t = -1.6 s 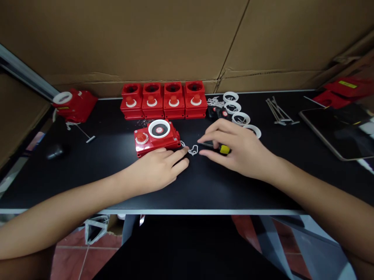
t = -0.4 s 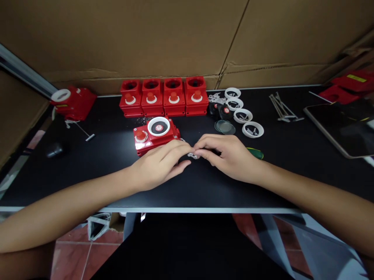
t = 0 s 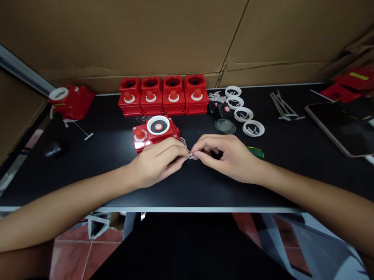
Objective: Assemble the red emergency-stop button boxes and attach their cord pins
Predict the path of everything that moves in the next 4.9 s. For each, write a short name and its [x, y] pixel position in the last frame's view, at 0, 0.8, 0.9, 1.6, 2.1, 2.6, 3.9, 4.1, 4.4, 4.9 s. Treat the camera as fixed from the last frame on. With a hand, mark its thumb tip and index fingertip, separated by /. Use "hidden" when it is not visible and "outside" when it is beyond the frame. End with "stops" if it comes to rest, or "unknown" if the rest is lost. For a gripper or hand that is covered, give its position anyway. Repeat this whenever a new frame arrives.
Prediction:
short white cord: [191, 155] [190, 156] [191, 157] [192, 149] [194, 156] [195, 160] [184, 149] [185, 150] [183, 151] [183, 153]
left hand: [185, 157]/[190, 158] [191, 161]/[190, 157] [188, 159]/[191, 159] [185, 157]/[190, 159] [189, 163]/[200, 153] [191, 165]/[192, 166] [189, 174]/[195, 180] [192, 178]/[194, 182] [193, 186]/[192, 189] [192, 187]/[192, 189]
right hand: [192, 157]/[192, 158] [193, 160]/[195, 160] [194, 157]/[196, 158] [201, 151]/[200, 151] [204, 159]/[202, 160] [207, 158]/[205, 157] [255, 89]/[255, 89] [263, 88]/[263, 86] [264, 88]/[265, 86] [295, 73]/[291, 69]

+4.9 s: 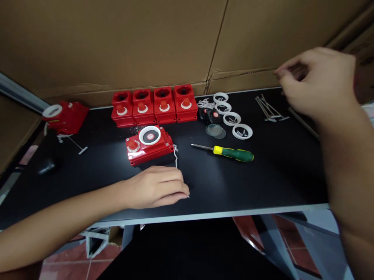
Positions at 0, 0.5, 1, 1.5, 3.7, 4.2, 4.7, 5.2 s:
short white cord: [176, 161] [175, 160] [173, 160] [173, 157] [176, 157] [174, 156] [172, 152] [172, 151]
T-shaped metal pin: hidden hidden hidden hidden [266, 86] [200, 149] [193, 167] [191, 173]
left hand: [186, 195]/[187, 197] [184, 191]/[184, 194] [185, 189]/[187, 189] [179, 181]/[186, 184] [182, 177]/[173, 180] [188, 178]/[182, 175] [185, 176]/[177, 177] [185, 170]/[178, 175]
right hand: [274, 80]/[270, 76] [233, 106]/[232, 107] [230, 108]/[229, 109] [232, 108]/[230, 110] [262, 100]/[266, 100] [206, 156]/[195, 153] [200, 169]/[193, 167] [200, 175]/[193, 171]

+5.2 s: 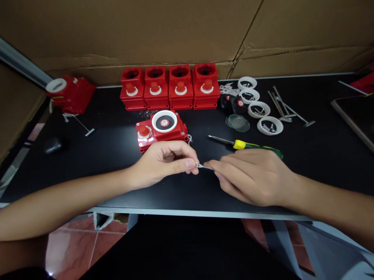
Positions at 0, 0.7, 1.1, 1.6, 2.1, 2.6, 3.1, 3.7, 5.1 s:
left hand: [209, 166]/[194, 169] [209, 167]/[196, 167] [208, 165]/[196, 168] [207, 164]/[198, 166] [211, 166]/[195, 168] [209, 166]/[189, 174] [210, 163]/[192, 170] [210, 163]/[198, 168] [205, 169]/[202, 159]
right hand: [219, 171]/[211, 165] [220, 170]/[212, 170] [220, 168]/[211, 167] [219, 167]/[213, 164] [219, 166]/[213, 163] [218, 166]/[211, 165] [218, 169]/[211, 169] [221, 166]/[220, 170] [220, 167]/[220, 170]

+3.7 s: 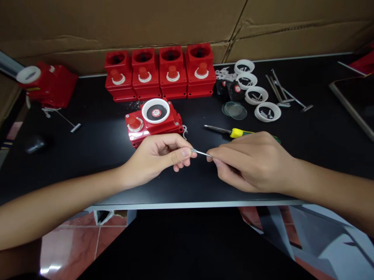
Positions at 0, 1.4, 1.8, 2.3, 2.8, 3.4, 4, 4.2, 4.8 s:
short white cord: [185, 133] [185, 129] [185, 132] [184, 134] [185, 133] [189, 149] [186, 142] stops
T-shaped metal pin: [206, 155] [205, 157] [206, 160] [205, 164] [206, 164] [201, 140] [212, 142] stops
left hand: [205, 154]/[194, 160] [201, 161]/[197, 150] [197, 166]/[192, 162] [191, 162]/[190, 166] [189, 161]/[192, 169] [196, 199]/[210, 208] [196, 176]/[191, 178] [194, 176]/[191, 178] [194, 170]/[199, 173]
right hand: [218, 156]/[217, 160] [216, 157]/[216, 160] [215, 159]/[224, 164] [212, 166]/[230, 176] [214, 165]/[230, 175] [217, 141]/[211, 139] [199, 177]/[211, 172] [200, 174]/[207, 171] [204, 165]/[213, 170]

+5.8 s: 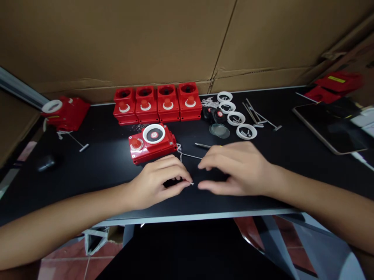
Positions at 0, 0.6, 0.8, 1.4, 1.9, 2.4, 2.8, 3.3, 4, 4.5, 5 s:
short white cord: [181, 156] [188, 167] [189, 165] [188, 165] [180, 150] [180, 151] [188, 166] [192, 167] [187, 166] [192, 176] [193, 175]
left hand: [189, 183]/[191, 185] [189, 181]/[192, 182] [186, 174]/[195, 177] [185, 170]/[194, 165] [187, 174]/[193, 165] [189, 171]/[191, 169] [185, 170]/[191, 169] [183, 170]/[193, 171] [180, 169]/[189, 169] [187, 178]/[191, 182] [190, 187]/[193, 184]
right hand: [199, 177]/[203, 167] [200, 162]/[201, 164] [195, 165]/[196, 165] [196, 168]/[196, 166] [196, 166]/[188, 162] [195, 169]/[194, 166] [196, 166]/[197, 166] [199, 164]/[191, 163] [203, 168]/[196, 165] [202, 172]/[194, 171] [199, 171]/[195, 168]

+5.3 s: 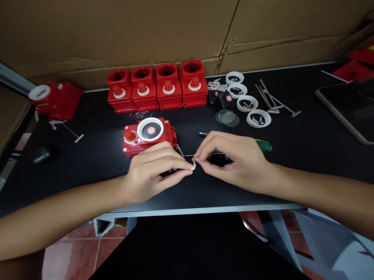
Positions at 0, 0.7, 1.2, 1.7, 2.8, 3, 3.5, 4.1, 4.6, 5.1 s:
short white cord: [193, 165] [193, 167] [196, 159] [195, 160] [181, 152] [181, 153] [193, 170] [194, 170] [191, 167] [193, 166]
left hand: [191, 173]/[195, 172] [189, 170]/[194, 170] [189, 168]/[190, 171] [189, 171]/[193, 171] [188, 170]/[192, 173] [188, 175]/[191, 180] [191, 176]/[194, 176] [192, 173]/[192, 174] stops
right hand: [200, 160]/[202, 163] [202, 185]/[204, 188] [208, 152]/[206, 153] [204, 151]/[205, 154] [201, 183]/[212, 187] [201, 176]/[207, 182] [199, 171]/[214, 177] [197, 169]/[199, 168] [197, 170]/[193, 168] [196, 169]/[195, 170]

